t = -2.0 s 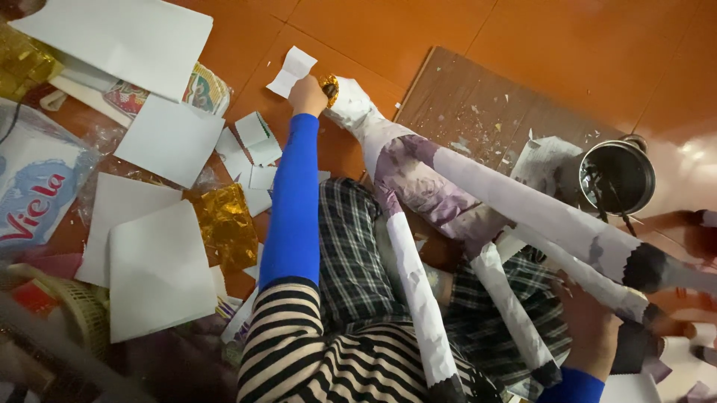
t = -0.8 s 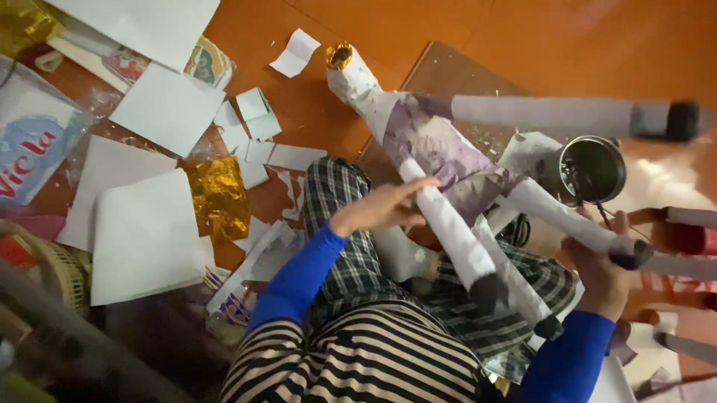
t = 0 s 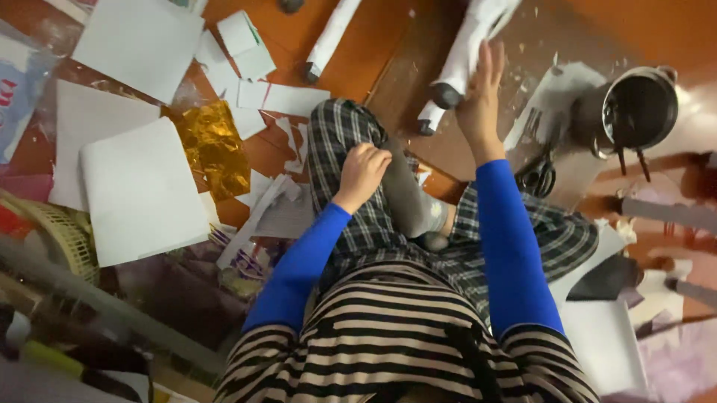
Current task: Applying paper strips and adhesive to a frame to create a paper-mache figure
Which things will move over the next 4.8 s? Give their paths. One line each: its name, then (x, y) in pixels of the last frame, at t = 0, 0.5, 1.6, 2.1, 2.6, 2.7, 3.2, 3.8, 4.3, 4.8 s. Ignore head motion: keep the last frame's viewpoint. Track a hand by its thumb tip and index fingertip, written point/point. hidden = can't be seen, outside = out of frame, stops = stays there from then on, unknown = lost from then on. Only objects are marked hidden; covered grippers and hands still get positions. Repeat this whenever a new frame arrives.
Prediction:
white paper strip: (583, 257) (634, 270) (649, 288) (511, 164) (462, 146) (462, 142) (470, 139) (471, 139) (481, 136) (481, 141)
thin glue brush: (620, 151) (620, 151) (620, 151) (620, 151) (627, 162) (600, 185) (550, 164) (467, 162) (461, 211) (485, 125)
left hand: (388, 160)/(389, 156) (423, 180)/(426, 176) (436, 202)/(443, 195) (458, 179)/(460, 163) (457, 176)/(457, 171) (459, 174)/(454, 169) (459, 164)/(453, 159) (451, 168)/(446, 168) (449, 161)/(438, 162) (450, 160)/(442, 160)
right hand: (456, 94)/(481, 42) (580, 220)/(576, 227) (610, 285)/(602, 281) (525, 167)/(522, 166) (634, 189)/(628, 169) (602, 193)/(599, 175) (544, 176)/(548, 168) (462, 202)/(467, 183) (459, 244)/(457, 233) (474, 164)/(475, 147)

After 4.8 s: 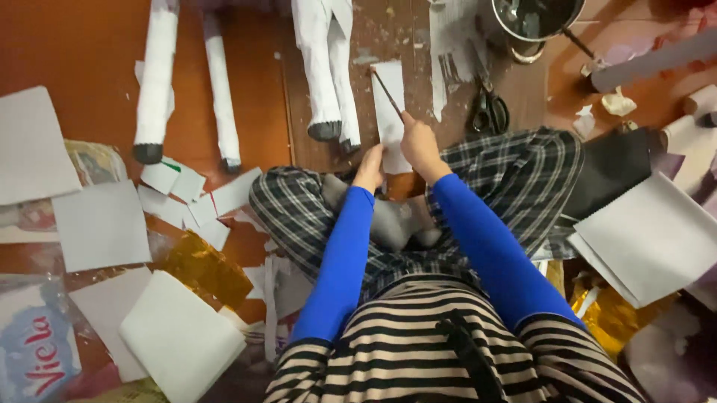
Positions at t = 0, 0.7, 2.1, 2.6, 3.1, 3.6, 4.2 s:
paper-mache horse figure: (308, 13) (308, 13) (167, 43) (150, 35) outside outside (106, 213)
white paper strip: (391, 115) (387, 110) (377, 83) (375, 107) (378, 81) (439, 129) (429, 154)
thin glue brush: (389, 96) (411, 117) (532, 54) stops
left hand: (390, 140)/(387, 142) (388, 141)/(385, 143) (326, 87)/(280, 46) (302, 63)/(263, 36) (166, 33)/(149, 7) (298, 116)/(288, 64) (347, 162)/(325, 105)
right hand: (411, 130)/(403, 114) (423, 153)/(419, 136) (404, 86)/(400, 84) (383, 151)/(377, 114) (402, 85)/(396, 81) (450, 149)/(450, 131) (441, 205)/(424, 165)

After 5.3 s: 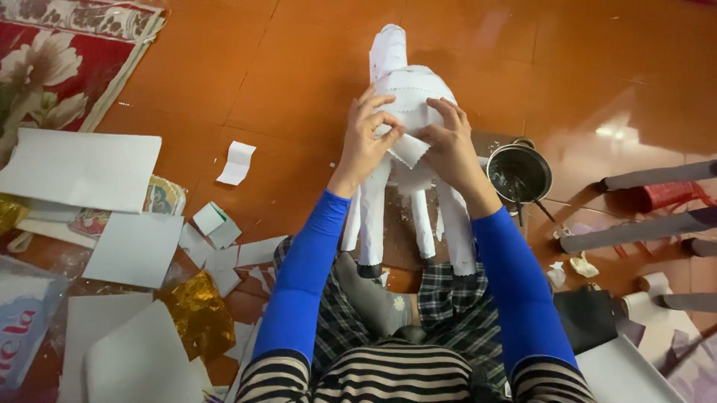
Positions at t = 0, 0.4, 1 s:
white paper strip: (406, 147) (409, 141) (419, 140)
left hand: (405, 129)/(398, 129) (396, 144)/(401, 121) (408, 120)/(400, 124)
right hand: (430, 151)/(418, 137) (427, 149)/(419, 133) (438, 115)/(439, 112)

